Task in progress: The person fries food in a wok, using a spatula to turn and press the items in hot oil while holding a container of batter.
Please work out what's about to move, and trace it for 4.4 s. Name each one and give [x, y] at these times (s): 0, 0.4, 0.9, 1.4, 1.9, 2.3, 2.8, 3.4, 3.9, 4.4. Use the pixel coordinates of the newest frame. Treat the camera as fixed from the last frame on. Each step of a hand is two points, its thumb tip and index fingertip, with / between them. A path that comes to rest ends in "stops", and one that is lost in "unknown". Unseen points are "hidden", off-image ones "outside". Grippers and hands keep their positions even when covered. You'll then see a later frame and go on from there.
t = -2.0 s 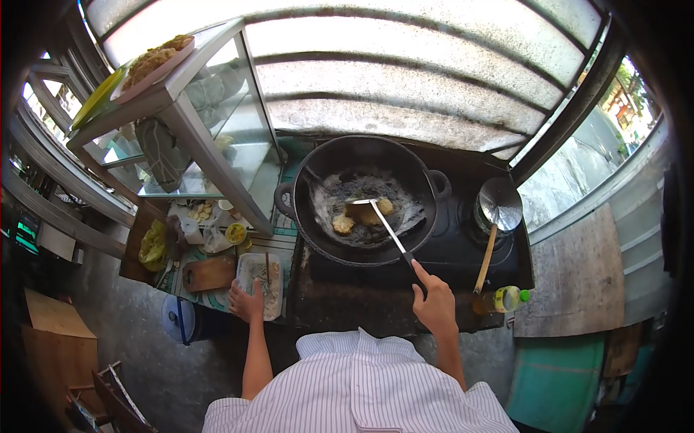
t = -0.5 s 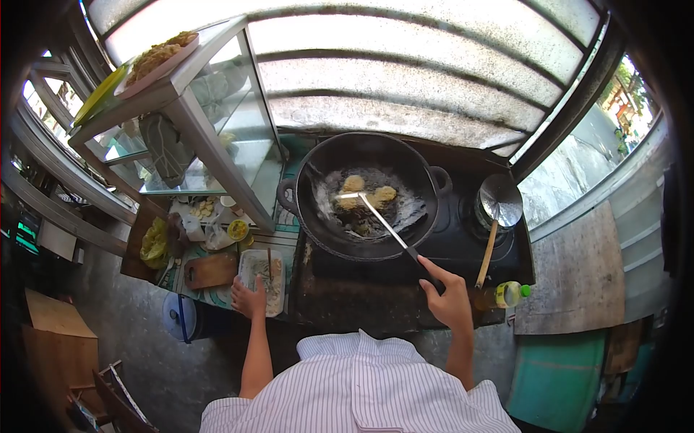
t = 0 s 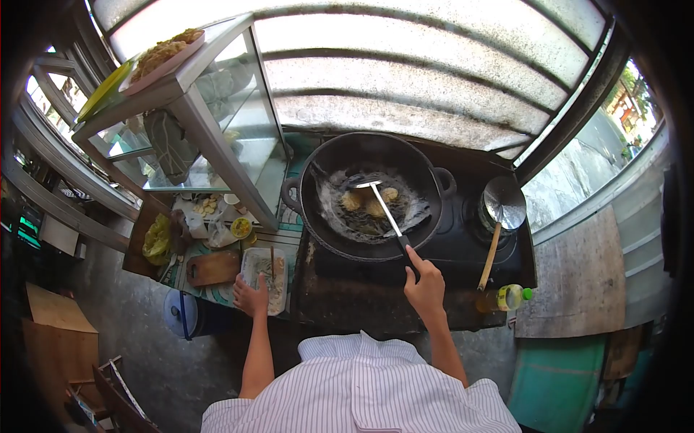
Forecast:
metal spatula with black handle: [390, 219] [401, 233] [430, 232] [415, 226] [400, 223] [414, 234] [438, 232] [422, 238] [409, 224] [399, 218]
right hand: [410, 270]/[410, 245] [429, 286]/[428, 261] [462, 291]/[461, 265] [441, 279]/[440, 256] [431, 278]/[431, 254] [449, 288]/[448, 264] [471, 291]/[472, 266] [459, 294]/[457, 269] [444, 281]/[441, 255] [428, 273]/[426, 249]

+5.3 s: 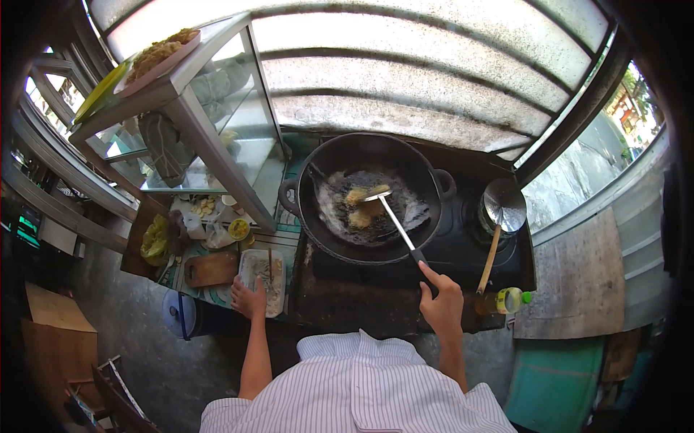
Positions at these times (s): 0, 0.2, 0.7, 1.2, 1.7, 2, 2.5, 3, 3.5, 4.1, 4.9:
metal spatula with black handle: [399, 228] [397, 227] [397, 227] [401, 230] [400, 231] [397, 223] [410, 243] [405, 232] [409, 222] [419, 235] [410, 227]
right hand: [425, 285]/[424, 262] [421, 287]/[420, 263] [424, 286]/[424, 261] [429, 288]/[428, 265] [426, 288]/[426, 265] [423, 279]/[422, 256] [451, 300]/[447, 273] [439, 290]/[437, 265] [440, 277]/[438, 252] [453, 290]/[453, 266] [424, 265]/[418, 256]

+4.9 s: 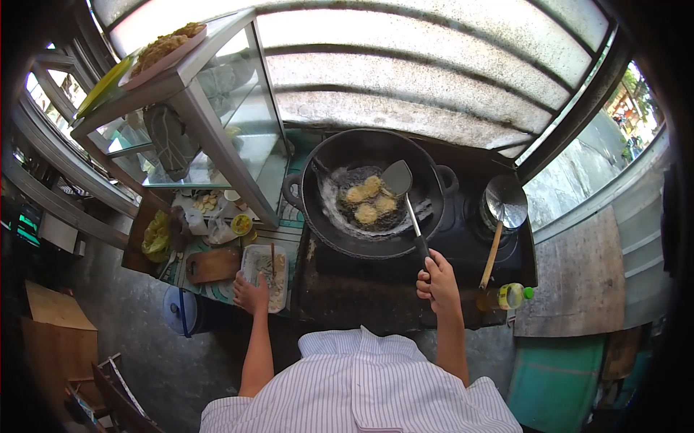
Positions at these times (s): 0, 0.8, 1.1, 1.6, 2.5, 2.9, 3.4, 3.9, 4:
metal spatula with black handle: [414, 221] [411, 213] [406, 216] [403, 219] [405, 213] [406, 235] [412, 236] [395, 240] [394, 239]
golden fritter: [372, 185] [358, 186] [359, 187] [353, 188] [364, 175] hidden hidden hidden hidden
right hand: [427, 258]/[421, 251] [425, 263]/[426, 248] [420, 263]/[422, 247] [423, 269]/[422, 253] [420, 263]/[423, 245] [435, 290]/[433, 270] [427, 285]/[426, 271] [423, 283]/[414, 275] [424, 285]/[415, 275]

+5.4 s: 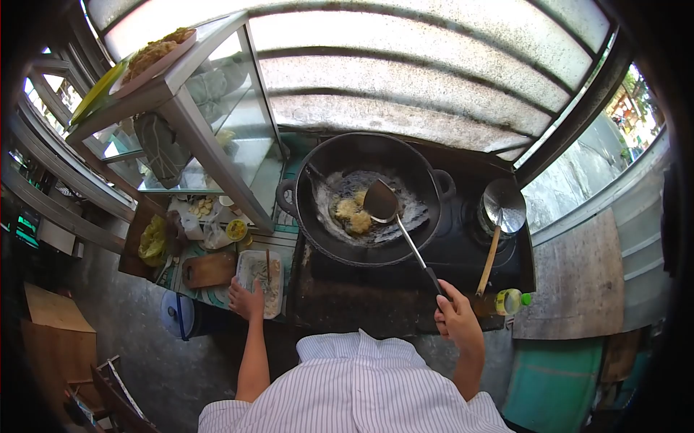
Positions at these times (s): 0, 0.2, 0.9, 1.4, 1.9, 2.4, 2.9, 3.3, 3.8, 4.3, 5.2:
metal spatula with black handle: [411, 244] [405, 247] [407, 260] [410, 263] [436, 234] [413, 229] [388, 226] [393, 221] [402, 221] [424, 211] [418, 239]
right hand: [439, 298]/[435, 282] [436, 303]/[433, 286] [445, 321]/[441, 301] [453, 326]/[448, 307] [447, 281]/[446, 268] [429, 278]/[424, 265] [404, 280]/[407, 263] [409, 276]/[412, 256] [416, 275]/[420, 257] [438, 267]/[444, 245] [458, 301]/[457, 273]

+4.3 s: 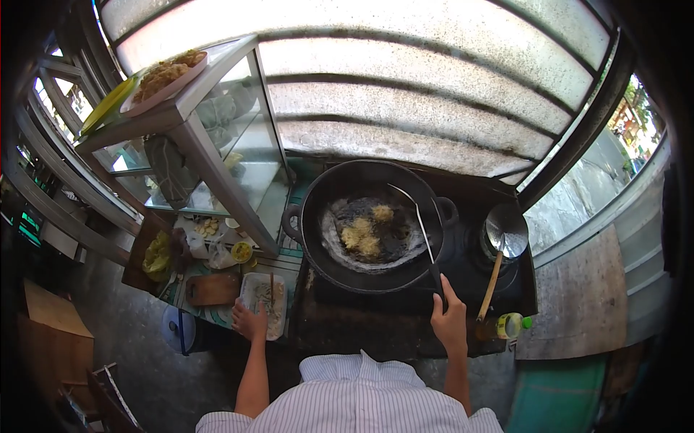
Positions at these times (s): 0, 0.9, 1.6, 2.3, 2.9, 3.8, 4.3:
metal spatula with black handle: [426, 240] [420, 268] [404, 255] [402, 251] [402, 248] [393, 252] [392, 253]
right hand: [439, 295]/[445, 274] [457, 328]/[457, 301] [431, 314]/[431, 291] [433, 307]/[430, 285] [427, 303]/[427, 282] [409, 313]/[412, 292] [410, 316]/[415, 293]

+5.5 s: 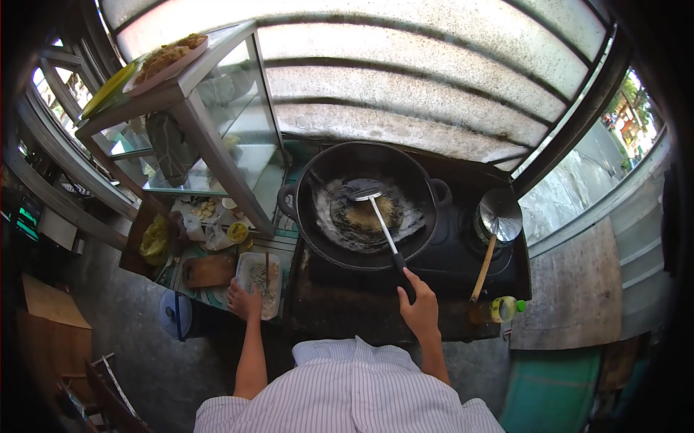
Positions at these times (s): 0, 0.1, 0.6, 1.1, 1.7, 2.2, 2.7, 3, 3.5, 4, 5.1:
right hand: [401, 291]/[408, 269] [402, 288]/[407, 269] [402, 284]/[407, 269] [401, 285]/[407, 271] [399, 290]/[406, 271] [400, 292]/[407, 268] [400, 296]/[408, 269] [399, 298]/[408, 269] [398, 297]/[407, 268] [413, 281]/[419, 264] [413, 283]/[423, 273]

